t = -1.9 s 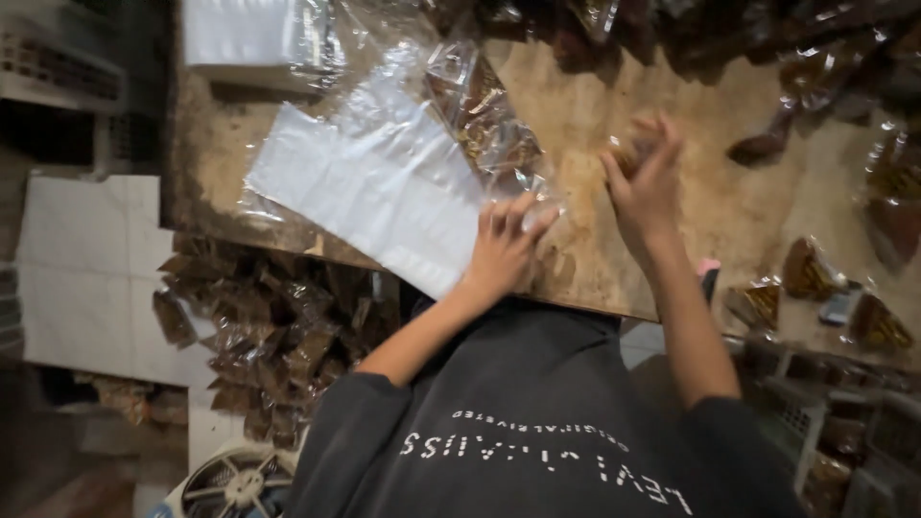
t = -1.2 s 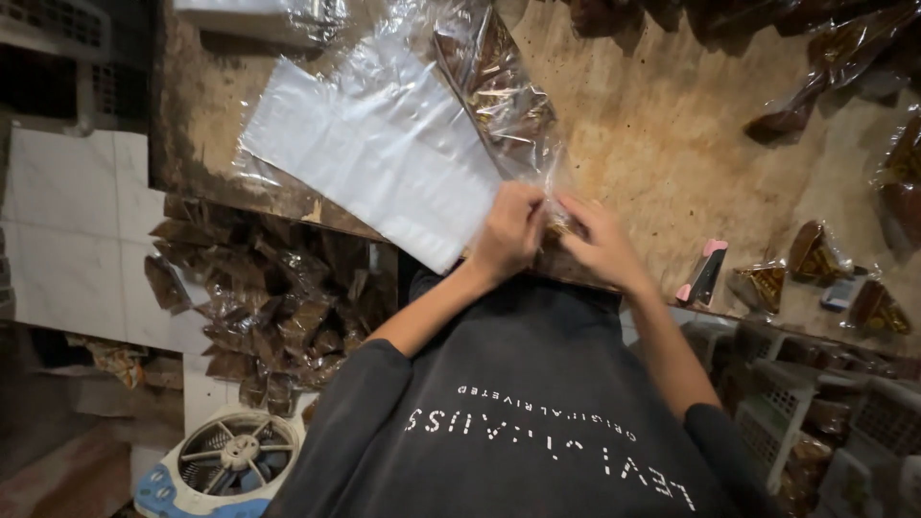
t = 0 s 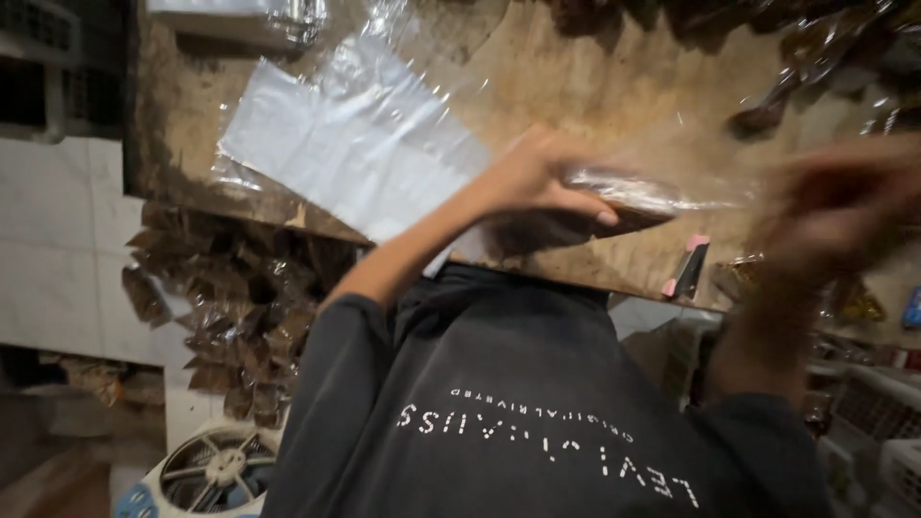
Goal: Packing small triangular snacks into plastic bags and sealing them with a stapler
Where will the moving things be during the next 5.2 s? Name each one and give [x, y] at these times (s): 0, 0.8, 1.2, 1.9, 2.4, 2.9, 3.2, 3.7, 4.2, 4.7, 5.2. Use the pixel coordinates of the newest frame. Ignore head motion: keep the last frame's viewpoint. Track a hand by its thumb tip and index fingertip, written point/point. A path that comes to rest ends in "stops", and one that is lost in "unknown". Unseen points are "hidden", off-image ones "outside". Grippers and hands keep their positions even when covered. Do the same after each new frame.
pink and black stapler: [686, 268] [686, 268] [686, 268] [686, 268] [692, 218] [685, 165] [710, 153] [676, 110] [676, 110] [676, 110] hidden
clear plastic snack bag: [612, 199] [613, 227] [620, 195] [614, 199] [588, 202] [588, 202] [605, 197] hidden hidden hidden hidden
heap of wrapped triangular snacks: [662, 17] [662, 17] [662, 17] [662, 17] [662, 17] [662, 17] [662, 17] [662, 17] outside [658, 13] [656, 29]
left hand: [610, 221]/[635, 171] [609, 257]/[612, 177] [613, 198]/[610, 192] [620, 205]/[616, 165] [614, 183]/[583, 186] [611, 203]/[613, 188] [624, 251]/[637, 190] [354, 90]/[305, 90] outside [562, 12]/outside [553, 87]/[571, 101]
right hand: [802, 199]/[786, 152] [662, 197]/[654, 227] [653, 174]/[670, 158] [624, 161]/[596, 168] [700, 207]/[686, 208] [707, 147]/[664, 158] [781, 156]/[696, 156] [716, 20]/[747, 15] unknown

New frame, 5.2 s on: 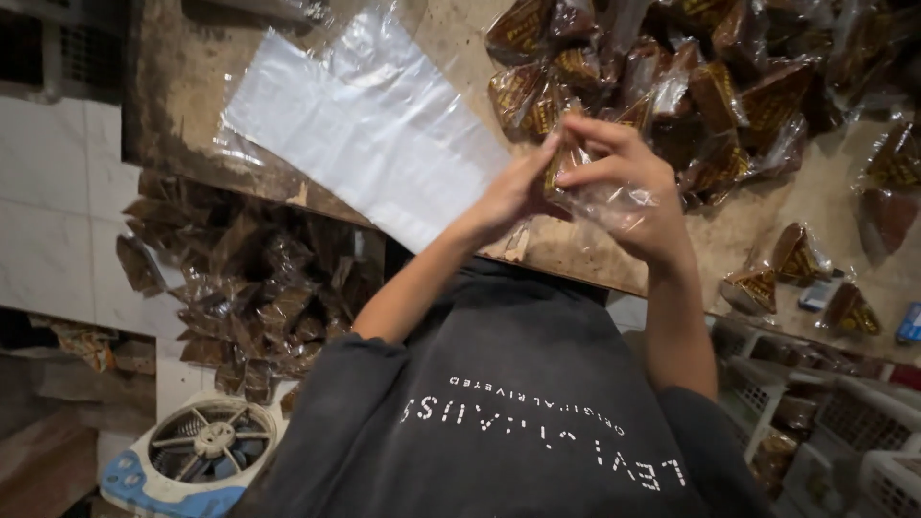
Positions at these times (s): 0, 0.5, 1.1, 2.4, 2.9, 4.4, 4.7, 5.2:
pink and black stapler: hidden hidden hidden [693, 160] [652, 165] [675, 155] stops
clear plastic snack bag: hidden hidden hidden hidden hidden [464, 125] [448, 112] [449, 121]
wrapped brown triangular snack: [573, 173] [561, 169] [543, 169] [577, 197] [578, 194] [593, 186] [626, 165] [634, 165]
left hand: [558, 134]/[574, 140] [556, 166]/[559, 139] [521, 109]/[533, 134] [573, 175]/[577, 170] [602, 197]/[600, 192] [544, 221]/[525, 194] [527, 195]/[500, 195] [506, 205]/[509, 182]
right hand: [570, 197]/[572, 174] [694, 136]/[691, 124] [577, 195]/[589, 189] [699, 148]/[686, 140] [677, 158]/[622, 178] [564, 190]/[612, 148] [599, 183]/[649, 138] [595, 174]/[658, 136]

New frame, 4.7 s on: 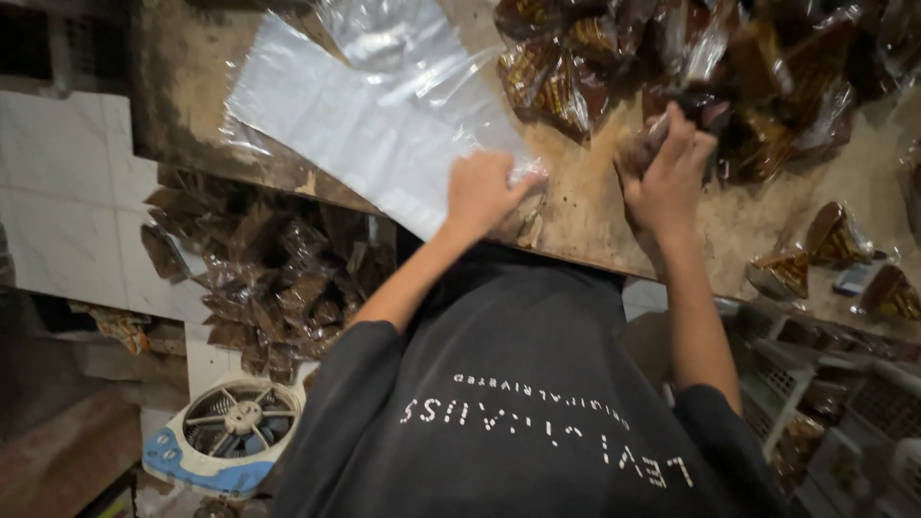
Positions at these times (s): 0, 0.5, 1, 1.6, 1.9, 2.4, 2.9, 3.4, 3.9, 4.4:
clear plastic snack bag: [453, 94] [454, 104] [461, 115] [438, 94] [438, 94] [460, 108] [455, 101] [460, 106] [473, 94] [462, 88]
wrapped brown triangular snack: [645, 147] [652, 147] [524, 200] hidden hidden hidden hidden hidden hidden hidden
wrapped brown triangular snack: hidden [527, 76] [527, 76] [524, 75] [536, 103] [576, 134] [572, 126] [495, 138] hidden hidden
wrapped brown triangular snack: hidden [572, 101] [572, 101] [568, 98] [586, 122] [594, 138] [588, 137] [560, 164] [548, 167] [595, 157]
left hand: [538, 180]/[509, 179] [516, 190]/[519, 167] [494, 196]/[501, 188] [543, 91]/[519, 52] [533, 114]/[547, 76] [530, 189]/[514, 134] [510, 171]/[494, 114] [561, 191]/[533, 129] [537, 205]/[541, 124] [558, 189]/[523, 103]
right hand: [616, 165]/[670, 117] [610, 157]/[680, 115] [527, 216]/[522, 194] [574, 140]/[546, 96] [608, 110]/[586, 92] [561, 147]/[592, 124] [563, 155]/[600, 113] [540, 176]/[581, 149] [547, 181]/[547, 141] [571, 185]/[611, 143]

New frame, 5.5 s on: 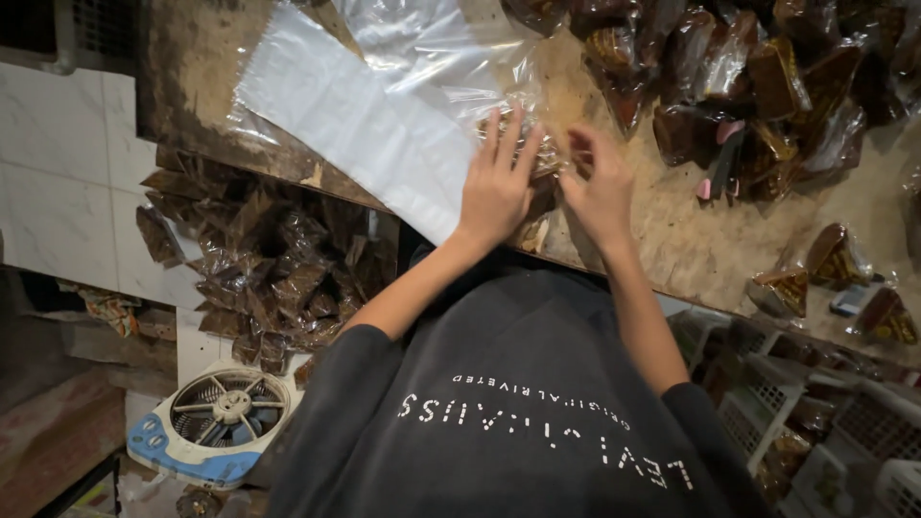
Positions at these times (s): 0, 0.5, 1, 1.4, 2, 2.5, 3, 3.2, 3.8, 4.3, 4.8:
clear plastic snack bag: [486, 101] [492, 111] [492, 111] [504, 118] [522, 117] [491, 116] [491, 116] [491, 116] [520, 117] [491, 89] [501, 81]
wrapped brown triangular snack: [622, 98] [622, 98] [621, 111] [630, 144] [561, 164] hidden hidden hidden hidden hidden hidden
wrapped brown triangular snack: [682, 134] [693, 120] [694, 157] [640, 155] [568, 181] hidden hidden hidden hidden hidden hidden
wrapped brown triangular snack: hidden hidden hidden hidden [611, 42] [616, 37] [602, 152] [646, 147] [602, 180] hidden hidden
wrapped brown triangular snack: hidden hidden hidden hidden hidden [736, 57] [667, 134] [670, 117] [623, 193] [565, 173] [548, 143]
left hand: [524, 171]/[536, 123] [600, 171]/[595, 137] [598, 146]/[610, 81] [509, 177]/[528, 153] [558, 191]/[552, 188] [586, 58]/[623, 31] [566, 165]/[581, 156] [589, 164]/[608, 134] [587, 220]/[589, 166] [545, 184]/[549, 164] [536, 153]/[536, 124]
right hand: [565, 165]/[564, 145] [663, 139]/[677, 106] [651, 150]/[646, 139] [597, 172]/[646, 127] [573, 183]/[573, 165] [761, 97]/[751, 32] [688, 123]/[686, 98] [626, 153]/[699, 101] [579, 198]/[621, 166] [555, 184]/[559, 153] [547, 159]/[558, 112]

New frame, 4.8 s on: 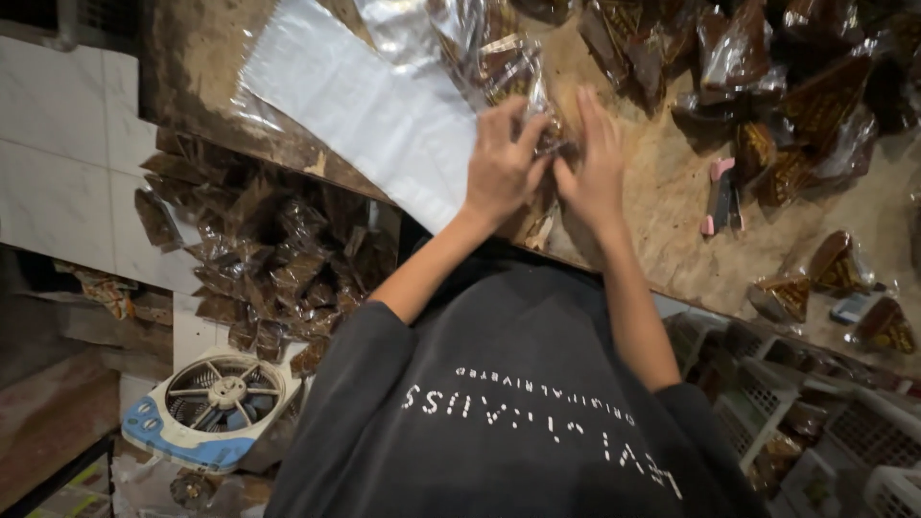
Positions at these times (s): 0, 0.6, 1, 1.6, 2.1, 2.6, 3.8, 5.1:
clear plastic snack bag: [511, 79] [500, 77] [490, 56] [502, 74] [514, 75] [510, 78] [651, 190] [652, 232]
wrapped brown triangular snack: hidden [615, 49] [611, 54] [634, 130] [545, 137] hidden hidden hidden
wrapped brown triangular snack: hidden [655, 80] [637, 117] [623, 158] [611, 193] [566, 193] hidden hidden
left hand: [544, 153]/[545, 124] [499, 133]/[502, 141] [609, 64]/[620, 52] [522, 169]/[520, 165] [558, 182]/[557, 177] [555, 180]/[555, 175] [637, 220]/[679, 159] [663, 219]/[660, 217]
right hand: [553, 159]/[567, 112] [557, 168]/[566, 151] [631, 153]/[633, 95] [598, 181]/[633, 128] [601, 214]/[625, 177] [577, 212]/[566, 185] [871, 220]/[880, 177] [640, 237]/[676, 183]

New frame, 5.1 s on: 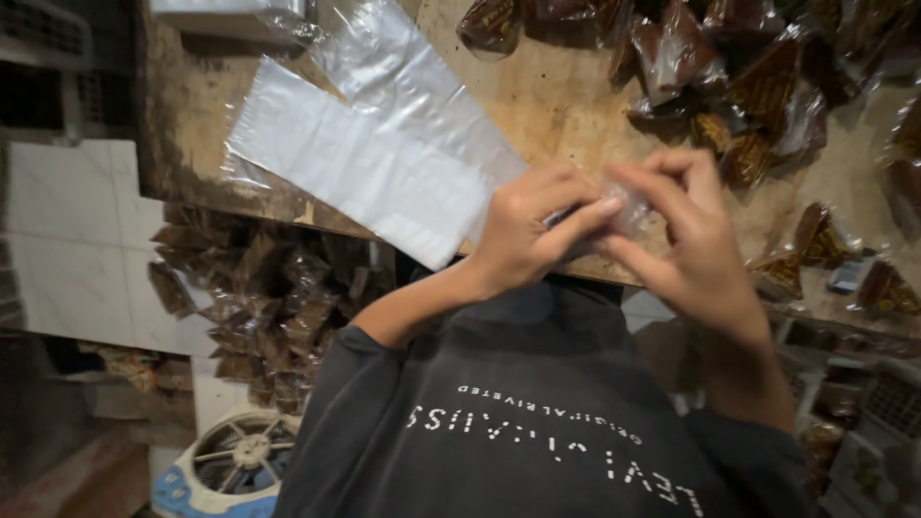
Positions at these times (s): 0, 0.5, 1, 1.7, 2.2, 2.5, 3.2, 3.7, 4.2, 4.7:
pink and black stapler: [685, 178] [685, 178] [688, 171] [717, 176] [713, 135] [673, 179] [673, 179] [673, 179] hidden hidden
clear plastic snack bag: [604, 216] [606, 208] [602, 195] [603, 192] [504, 146] hidden hidden hidden hidden hidden
clear plastic snack bag: hidden hidden hidden hidden [355, 123] [355, 123] [393, 136] [440, 106] [434, 96] [434, 111]
heap of wrapped triangular snacks: [719, 72] [719, 72] [719, 72] [719, 72] [719, 72] [719, 72] [586, 75] [670, 40] stops
left hand: [609, 201]/[608, 200] [626, 188]/[606, 189] [611, 193]/[601, 189] [641, 226]/[644, 204] [475, 195]/[488, 169] [407, 181]/[384, 162] [491, 177]/[475, 169] [523, 212]/[510, 184] [518, 176]/[490, 174] [515, 179]/[499, 179]
right hand: [598, 223]/[618, 166] [617, 192]/[605, 213] [677, 190]/[696, 175] [773, 183]/[692, 168] [744, 116]/[703, 138] unknown

